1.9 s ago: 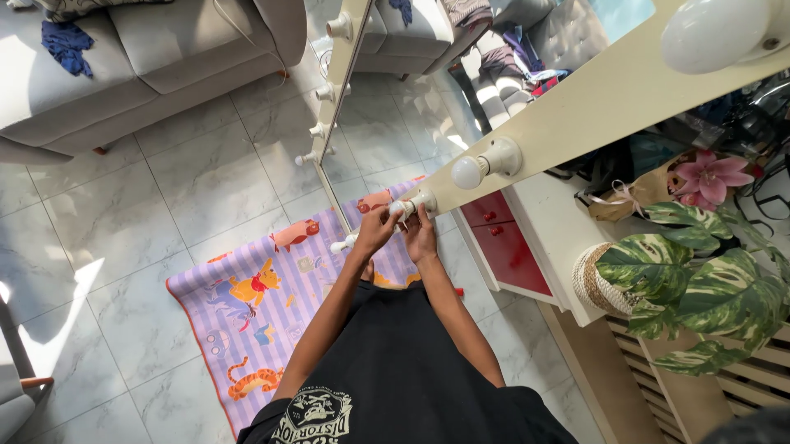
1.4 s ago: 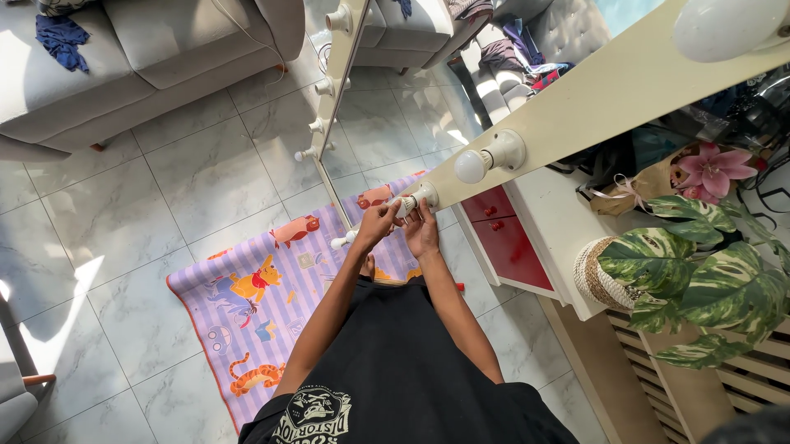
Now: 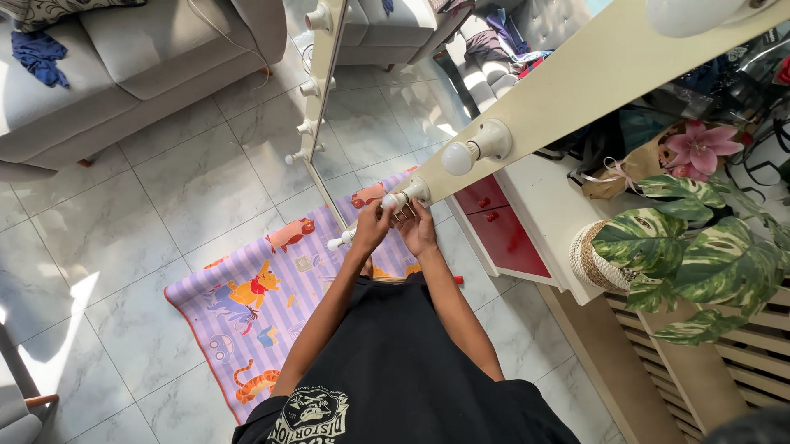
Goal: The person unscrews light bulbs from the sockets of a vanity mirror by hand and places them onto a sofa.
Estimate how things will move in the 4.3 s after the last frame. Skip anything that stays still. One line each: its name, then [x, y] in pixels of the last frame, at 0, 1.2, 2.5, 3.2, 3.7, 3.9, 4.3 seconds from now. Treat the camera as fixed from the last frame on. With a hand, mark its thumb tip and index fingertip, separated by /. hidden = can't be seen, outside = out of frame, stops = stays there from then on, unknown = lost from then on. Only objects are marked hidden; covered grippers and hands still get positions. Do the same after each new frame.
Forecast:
left hand: [393, 204]/[391, 201] [394, 216]/[389, 194] [400, 221]/[394, 216] [400, 218]/[390, 208] [406, 215]/[398, 212] [408, 218]/[394, 199] [403, 211]/[393, 202]
right hand: [416, 198]/[402, 195] [404, 206]/[393, 204] [413, 205]/[399, 203] [418, 201]/[404, 200] [437, 194]/[409, 187] stops

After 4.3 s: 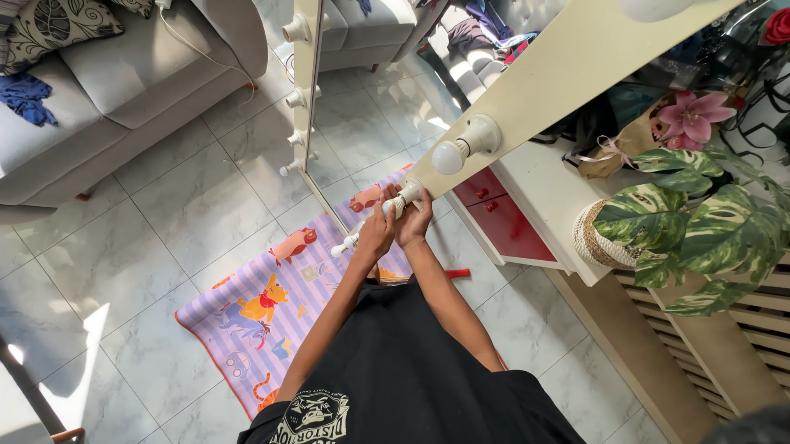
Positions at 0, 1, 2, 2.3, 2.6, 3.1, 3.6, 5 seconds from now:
left hand: [393, 208]/[383, 200] [388, 198]/[385, 216] [399, 208]/[385, 196] [398, 199]/[390, 202] [397, 209]/[380, 194] [401, 197]/[395, 186] [406, 209]/[393, 187] [369, 211]/[381, 241]
right hand: [427, 190]/[396, 185] [429, 187]/[400, 184] [430, 184]/[401, 179] [429, 184]/[402, 179] [428, 182]/[402, 178] [430, 182]/[407, 179] [434, 180]/[409, 176] [387, 211]/[374, 206]

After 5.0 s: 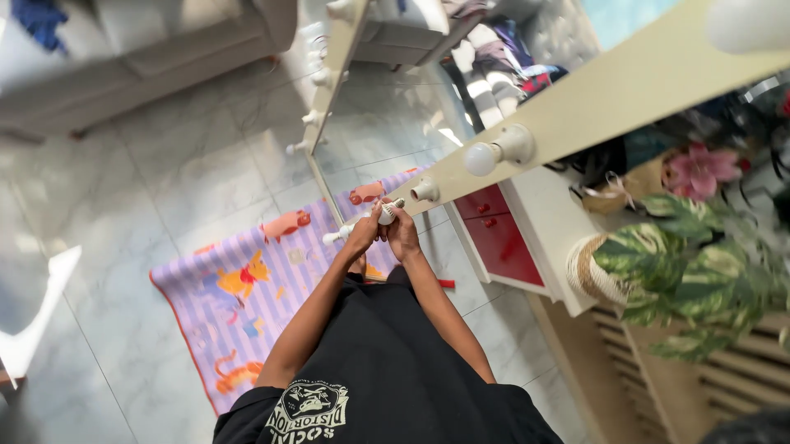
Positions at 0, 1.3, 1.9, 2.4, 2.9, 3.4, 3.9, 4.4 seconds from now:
white light bulb: [389, 212] [238, 254] [130, 185] [13, 116] outside outside outside outside
left hand: [377, 204]/[383, 235] [124, 418]/[118, 395] outside outside outside outside outside outside
right hand: [395, 207]/[382, 200] [210, 274]/[209, 275] [72, 201]/[71, 188] outside outside outside outside outside

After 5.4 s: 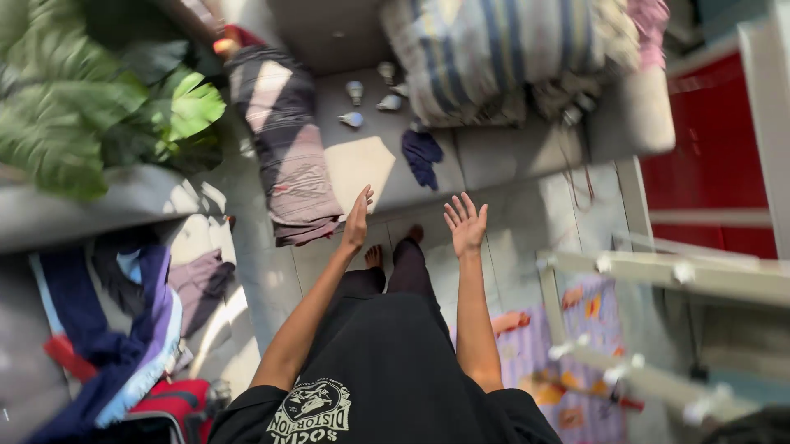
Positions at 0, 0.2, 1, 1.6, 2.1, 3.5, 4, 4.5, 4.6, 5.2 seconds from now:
white light bulb: hidden hidden hidden hidden hidden [734, 412] [725, 391] [733, 390] [734, 389] [746, 391]
left hand: [362, 201]/[368, 187] [414, 217]/[420, 204] [611, 431]/[615, 421] outside outside [739, 424]/[721, 405] [732, 398]/[718, 379] [743, 399]/[736, 384] [742, 397]/[734, 382] [747, 394]/[736, 384]
right hand: [486, 206]/[463, 193] [530, 258]/[509, 239] outside outside outside [781, 438]/[742, 420] [739, 391]/[717, 382] [744, 389]/[729, 378] [747, 388]/[733, 377] [766, 396]/[747, 381]

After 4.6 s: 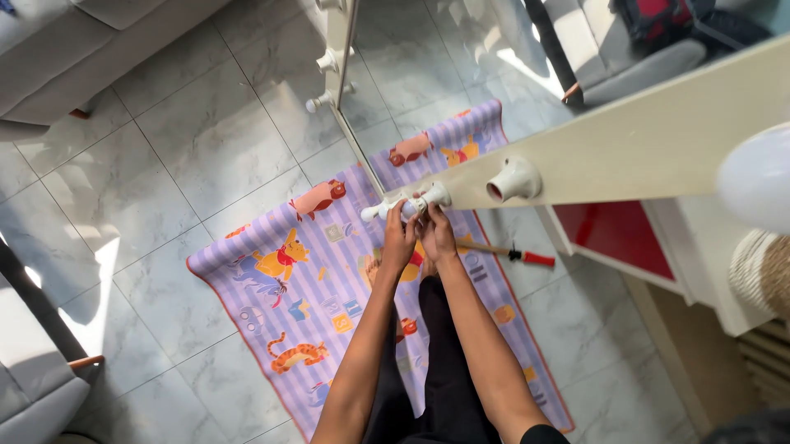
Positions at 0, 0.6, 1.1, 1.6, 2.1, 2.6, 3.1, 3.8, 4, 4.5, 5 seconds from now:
left hand: [414, 216]/[406, 199] [418, 209]/[415, 202] [413, 196]/[421, 206] [416, 209]/[413, 211] [419, 215]/[412, 204] [416, 206]/[421, 226] [411, 203]/[416, 220] [406, 193]/[420, 227] [404, 193]/[417, 229] [408, 209]/[419, 217] [403, 203]/[415, 235]

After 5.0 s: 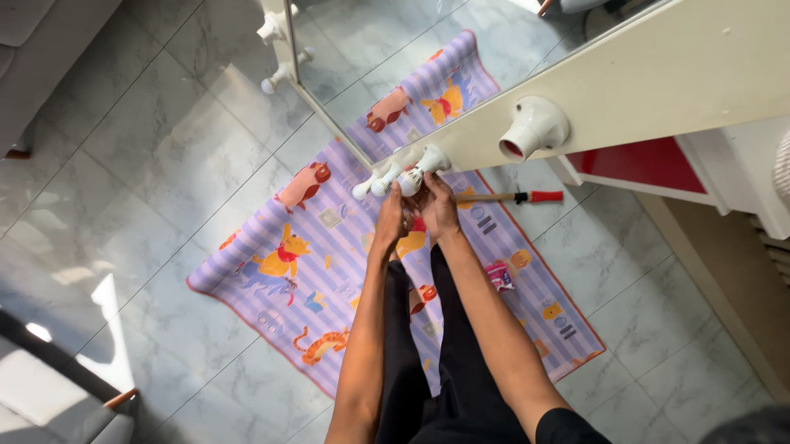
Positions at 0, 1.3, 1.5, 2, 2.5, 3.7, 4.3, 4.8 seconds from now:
left hand: [392, 182]/[413, 213] [411, 185]/[405, 184] [412, 182]/[406, 189] [410, 189]/[402, 183] [394, 173]/[414, 205] [404, 176]/[410, 194] [401, 172]/[417, 203] [398, 177]/[414, 183]

